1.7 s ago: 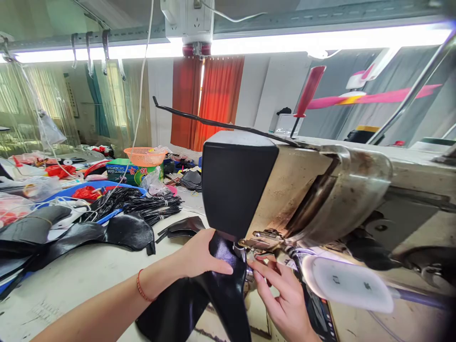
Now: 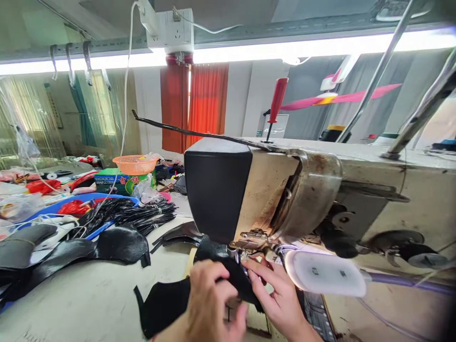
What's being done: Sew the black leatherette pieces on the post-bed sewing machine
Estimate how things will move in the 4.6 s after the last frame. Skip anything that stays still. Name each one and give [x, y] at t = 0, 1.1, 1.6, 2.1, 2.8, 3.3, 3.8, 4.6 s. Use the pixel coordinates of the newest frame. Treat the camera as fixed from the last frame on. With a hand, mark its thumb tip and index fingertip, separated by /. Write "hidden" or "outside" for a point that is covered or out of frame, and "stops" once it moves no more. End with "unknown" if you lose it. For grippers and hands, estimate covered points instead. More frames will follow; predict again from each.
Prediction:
black leatherette piece: [207, 276] [228, 278] [223, 298] [218, 296] [220, 294] [217, 299] [220, 285] [211, 306]
left hand: [231, 282]/[229, 275] [229, 280]/[243, 282] [228, 285]/[240, 289] [231, 277]/[240, 284] [233, 275]/[239, 283] [229, 271]/[227, 283] [225, 280]/[233, 278] [232, 280]/[236, 283]

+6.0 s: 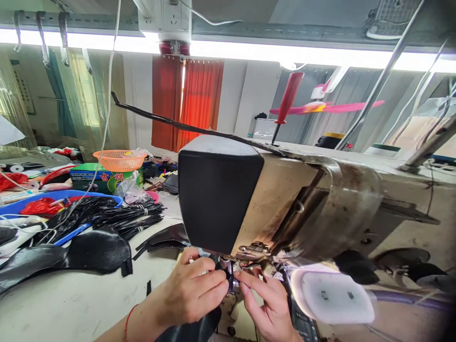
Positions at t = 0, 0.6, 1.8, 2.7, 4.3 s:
black leatherette piece: [203, 318] [204, 315] [205, 312] [207, 321] [181, 339]
left hand: [223, 285]/[226, 284] [223, 285]/[227, 284] [224, 276]/[229, 273] [212, 262]/[214, 271] outside
right hand: [245, 285]/[236, 274] [244, 285]/[236, 274] [238, 277]/[233, 269] [240, 294]/[243, 274] unknown

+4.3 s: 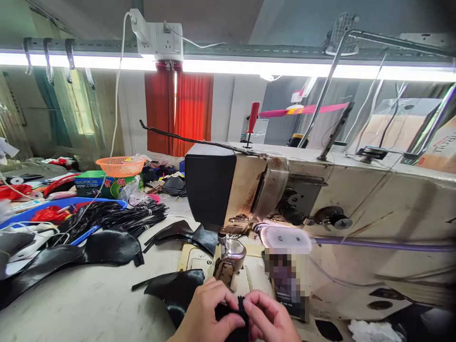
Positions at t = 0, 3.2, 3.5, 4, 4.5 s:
black leatherette piece: [192, 299] [189, 299] [188, 298] [201, 301] [207, 288]
left hand: [236, 321]/[234, 313] [218, 315]/[228, 316] [217, 312]/[225, 313] [222, 289]/[224, 289] [225, 262]/[227, 265]

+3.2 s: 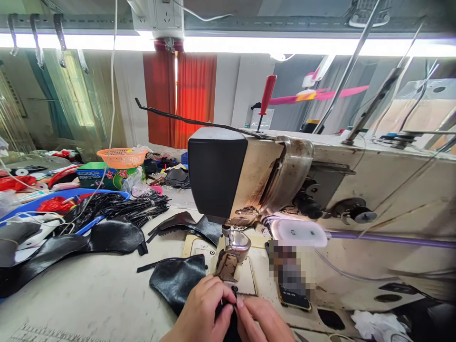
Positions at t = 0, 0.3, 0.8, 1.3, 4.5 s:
black leatherette piece: [192, 290] [191, 288] [205, 292] [211, 280] [208, 269]
left hand: [222, 306]/[232, 307] [221, 302]/[230, 304] [226, 281]/[228, 281] [229, 255]/[231, 258] unknown
right hand: [245, 309]/[235, 305] [241, 306]/[233, 305] [230, 272]/[232, 282] [242, 264]/[235, 255] [244, 254]/[236, 243]

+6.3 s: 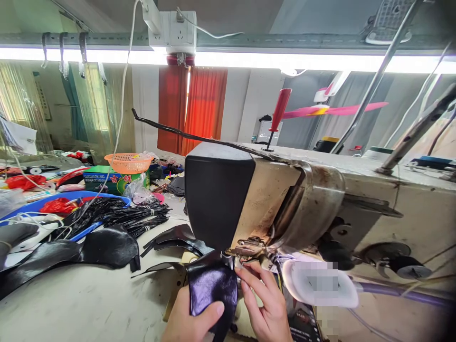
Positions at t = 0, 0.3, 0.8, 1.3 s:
black leatherette piece: [210, 285] [211, 284] [209, 277] [208, 272]
left hand: [212, 302]/[203, 289] [215, 293]/[209, 281] [221, 284]/[220, 270] [222, 276]/[219, 265]

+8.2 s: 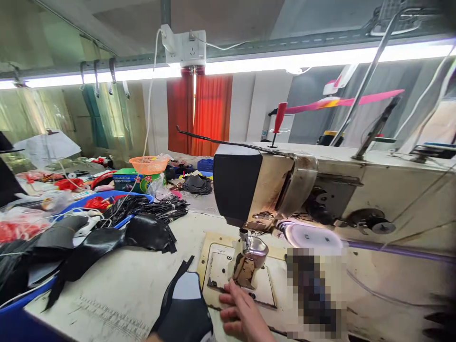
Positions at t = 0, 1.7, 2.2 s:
black leatherette piece: [182, 309] [223, 284] [233, 273]
left hand: [178, 273]/[177, 270] [233, 249]/[231, 248] [244, 236]/[249, 232]

